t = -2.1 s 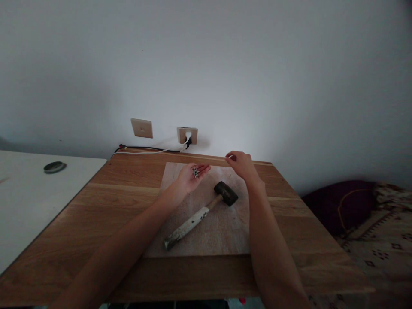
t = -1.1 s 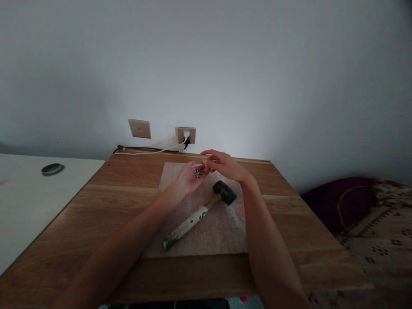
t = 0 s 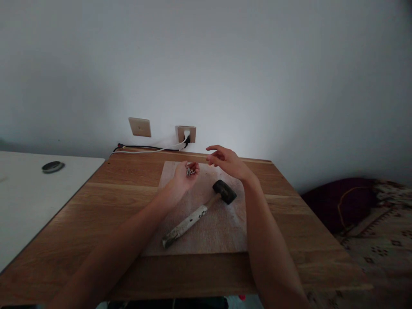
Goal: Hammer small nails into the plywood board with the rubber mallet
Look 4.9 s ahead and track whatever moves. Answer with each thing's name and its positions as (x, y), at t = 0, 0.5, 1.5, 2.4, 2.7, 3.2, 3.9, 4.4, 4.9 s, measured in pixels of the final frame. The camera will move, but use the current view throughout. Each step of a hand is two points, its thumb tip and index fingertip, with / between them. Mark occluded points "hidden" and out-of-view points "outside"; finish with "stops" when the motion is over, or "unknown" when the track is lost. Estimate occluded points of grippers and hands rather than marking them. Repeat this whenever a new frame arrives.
bunch of small nails: (190, 171) (193, 165) hidden hidden hidden hidden hidden hidden (198, 186)
left hand: (190, 159)/(191, 154) (202, 158)/(200, 160) (198, 191)/(201, 190) (200, 187)/(205, 191) (199, 187)/(205, 191) (199, 187)/(205, 190) (199, 188)/(205, 190) (199, 187)/(205, 189) (197, 183)/(202, 186)

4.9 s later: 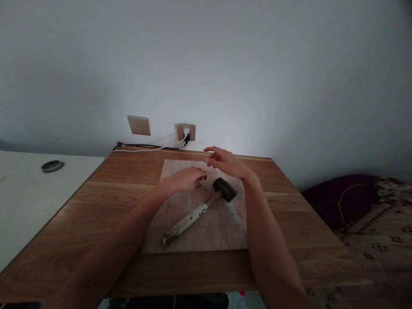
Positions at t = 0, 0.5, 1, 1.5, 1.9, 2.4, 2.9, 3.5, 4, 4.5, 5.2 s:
plywood board: (200, 203) (200, 203) (200, 203) (200, 203) (200, 203) (200, 203) (200, 203) (200, 203) (192, 203) (144, 200) (149, 205)
bunch of small nails: (198, 185) (200, 185) (199, 185) (200, 186) (199, 187) (164, 194) stops
left hand: (197, 182)/(202, 185) (195, 183)/(199, 188) (196, 187)/(197, 187) (198, 185)/(200, 190) (195, 183)/(199, 185) (195, 181)/(198, 183) (189, 168)/(196, 167) (154, 260)/(165, 246) (137, 254)/(145, 237) unknown
right hand: (205, 161)/(202, 154) (205, 161)/(202, 154) (205, 161)/(202, 154) (205, 161)/(202, 154) (205, 161)/(202, 154) (205, 161)/(201, 154) (208, 153)/(202, 151) (236, 198)/(231, 190) (243, 217)/(236, 203) (189, 215)/(185, 199) (195, 215)/(193, 203)

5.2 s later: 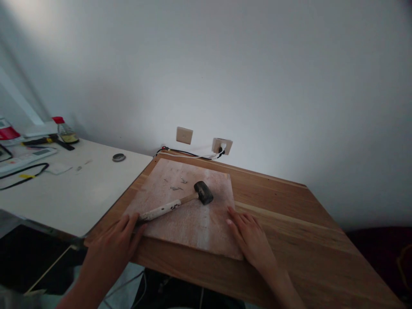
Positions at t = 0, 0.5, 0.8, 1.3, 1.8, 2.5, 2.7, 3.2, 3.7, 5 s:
black-headed mallet with white handle: (176, 203) (176, 203) (176, 203) (224, 226) (251, 228) (258, 215) stops
plywood board: (187, 203) (210, 214) stops
left hand: (132, 231)/(140, 224) (162, 247)/(166, 234) (161, 248)/(165, 237) (185, 296)/(193, 280) (179, 257)/(191, 252) (223, 260)/(231, 231) (242, 262)/(245, 230) (247, 267)/(253, 236) (216, 214)/(223, 217) (234, 275)/(239, 244)
right hand: (229, 222)/(226, 211) (239, 247)/(235, 236) (216, 237)/(212, 228) (231, 221)/(224, 223) (243, 213)/(240, 214) (248, 205)/(243, 197) stops

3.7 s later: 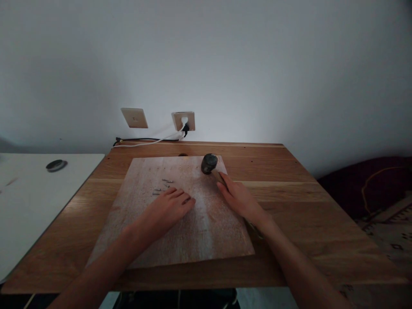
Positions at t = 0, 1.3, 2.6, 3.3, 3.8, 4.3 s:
left hand: (182, 204)/(192, 204) (203, 265)/(209, 230) (210, 247)/(213, 227) (188, 267)/(202, 224) (190, 266)/(201, 224) (190, 264)/(201, 224)

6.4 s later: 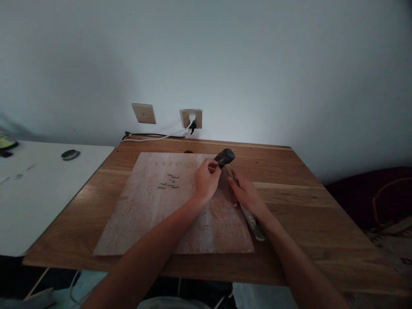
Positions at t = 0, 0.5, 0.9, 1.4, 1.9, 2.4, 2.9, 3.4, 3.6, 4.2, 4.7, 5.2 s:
black-headed mallet with white handle: (239, 194) (241, 194) (239, 194) (236, 190) (235, 190) (236, 189) (237, 190) (236, 193) (235, 192) (234, 188) stops
small nail: (217, 167) (223, 169) (223, 167) hidden hidden hidden hidden hidden hidden (211, 163) stops
left hand: (217, 167)/(218, 165) (224, 170)/(226, 168) (222, 170)/(225, 167) (214, 167)/(218, 165) (213, 170)/(216, 166) (214, 169)/(217, 166) (217, 168)/(219, 164) (222, 173)/(225, 171) (214, 172)/(217, 170) (208, 163)/(213, 162) (208, 166)/(214, 164) (209, 166)/(211, 160)
right hand: (228, 179)/(224, 176) (228, 179)/(224, 175) (224, 178)/(222, 174) (222, 173)/(220, 172) (223, 174)/(221, 175) (223, 174)/(221, 173) (223, 174)/(221, 173) (221, 174)/(220, 173) (222, 175)/(221, 173) (223, 172)/(223, 174) (223, 173)/(221, 174) (225, 171)/(224, 175)

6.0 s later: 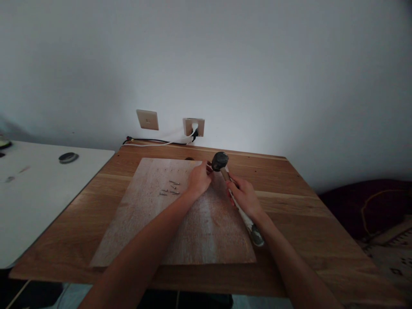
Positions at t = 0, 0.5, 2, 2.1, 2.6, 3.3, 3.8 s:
black-headed mallet with white handle: (234, 197) (235, 196) (235, 197) (235, 197) (235, 196) (233, 194) (226, 192)
left hand: (210, 175)/(212, 168) (209, 175)/(212, 167) (167, 183)/(170, 182) (174, 176)/(176, 175) (197, 170)/(202, 174) (202, 172)/(208, 168) (204, 173)/(210, 165)
right hand: (226, 182)/(222, 186) (227, 182)/(224, 187) (226, 183)/(220, 183) (226, 182)/(221, 184) (226, 182)/(224, 187) (225, 183)/(220, 182) (217, 179)/(213, 175)

